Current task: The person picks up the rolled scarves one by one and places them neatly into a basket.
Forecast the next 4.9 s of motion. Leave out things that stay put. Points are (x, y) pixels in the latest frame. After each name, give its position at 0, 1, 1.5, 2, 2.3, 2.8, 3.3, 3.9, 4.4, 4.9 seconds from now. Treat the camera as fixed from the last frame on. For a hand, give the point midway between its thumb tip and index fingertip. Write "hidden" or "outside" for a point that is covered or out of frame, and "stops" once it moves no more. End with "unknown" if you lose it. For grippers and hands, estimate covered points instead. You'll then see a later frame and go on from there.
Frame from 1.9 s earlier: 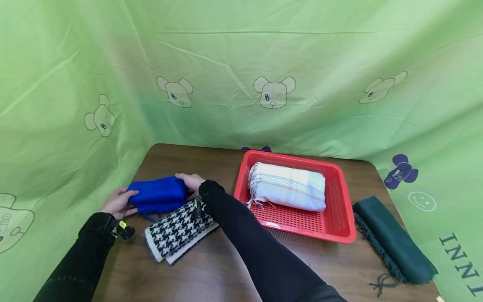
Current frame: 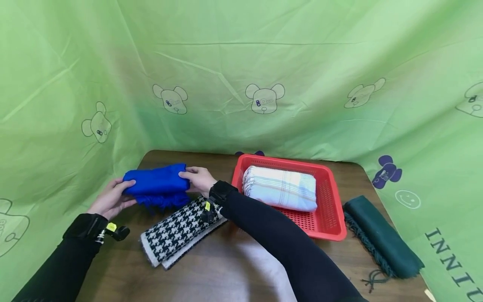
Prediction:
blue fringed scarf: (157, 183) (175, 179) (188, 178) (199, 177) (205, 176) (214, 176) (226, 176) (240, 179) (251, 182) (262, 188)
left hand: (135, 179) (149, 173) (163, 171) (175, 170) (181, 169) (189, 167) (202, 167) (217, 169) (229, 171) (240, 176)
right hand: (185, 172) (206, 169) (220, 169) (232, 168) (238, 167) (249, 168) (259, 169) (274, 172) (287, 176) (296, 182)

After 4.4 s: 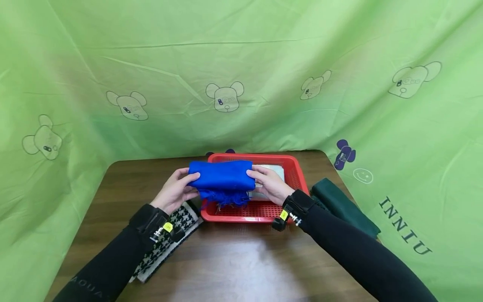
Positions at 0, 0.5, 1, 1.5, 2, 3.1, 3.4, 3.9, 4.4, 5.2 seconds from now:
blue fringed scarf: (221, 179) (232, 183) (240, 190) (244, 189) (245, 195) (249, 200) stops
left hand: (198, 171) (209, 174) (218, 180) (222, 179) (226, 186) (232, 197) (233, 198) (233, 199) (233, 203) (232, 199)
right hand: (254, 169) (263, 174) (272, 180) (275, 180) (275, 187) (274, 198) (274, 199) (275, 201) stops

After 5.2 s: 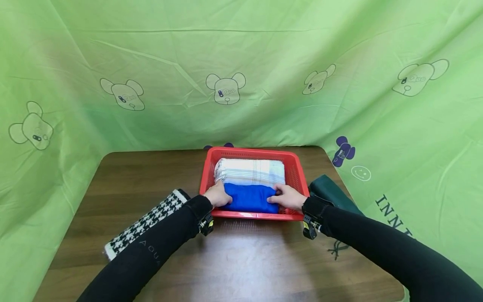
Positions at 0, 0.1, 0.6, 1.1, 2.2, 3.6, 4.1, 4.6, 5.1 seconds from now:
black and white houndstooth scarf: (149, 221) (149, 221) (149, 221) (149, 221) (149, 221) (149, 221) (149, 221) (150, 235) (145, 236)
left hand: (231, 195) (231, 194) (230, 192) (225, 183) (175, 177) (109, 223) (113, 231) (115, 241) (116, 242)
right hand: (275, 200) (275, 200) (277, 191) (274, 181) (235, 166) (169, 179) (169, 178) (173, 183) (170, 188)

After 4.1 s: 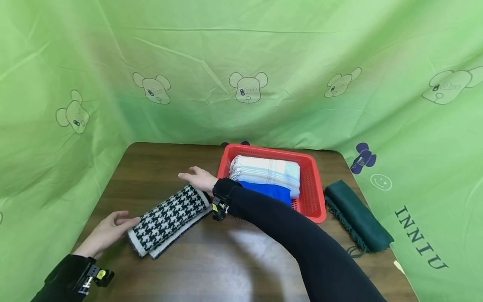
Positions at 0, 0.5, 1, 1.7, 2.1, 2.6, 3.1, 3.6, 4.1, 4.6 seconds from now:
black and white houndstooth scarf: (170, 220) (165, 224) (157, 227) (149, 228) (145, 230) (147, 229) (147, 228) (151, 226) (150, 224) (148, 220)
left hand: (134, 216) (135, 226) (136, 227) (121, 225) (116, 223) (115, 225) (118, 226) (123, 227) (125, 228) (120, 227)
right hand: (188, 171) (192, 176) (189, 180) (187, 186) (185, 192) (192, 197) (190, 204) (190, 209) stops

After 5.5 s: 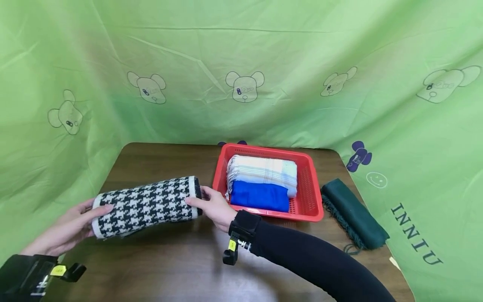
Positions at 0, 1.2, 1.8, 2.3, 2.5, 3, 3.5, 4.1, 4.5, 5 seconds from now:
black and white houndstooth scarf: (146, 207) (198, 181) (215, 179) (235, 177) (241, 177) (253, 176) (261, 172) (265, 168) stops
left hand: (113, 206) (165, 174) (185, 170) (206, 168) (213, 167) (226, 165) (238, 161) (244, 156) (242, 154) (241, 151)
right hand: (194, 194) (239, 174) (256, 174) (273, 174) (279, 174) (289, 173) (295, 172) (298, 168) (298, 167) (299, 164)

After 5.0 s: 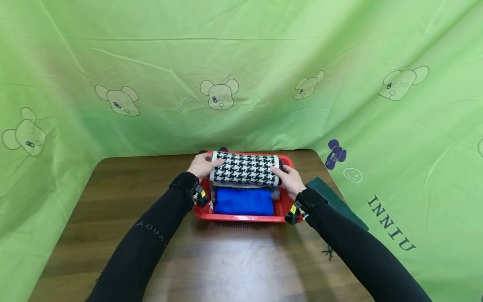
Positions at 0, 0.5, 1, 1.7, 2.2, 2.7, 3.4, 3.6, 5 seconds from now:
left hand: (221, 157) (222, 159) (222, 159) (220, 160) (218, 160) (218, 158) (229, 153) (237, 152) (296, 172)
right hand: (279, 166) (278, 168) (278, 169) (281, 165) (287, 160) (293, 151) (303, 151) (310, 153) (359, 181)

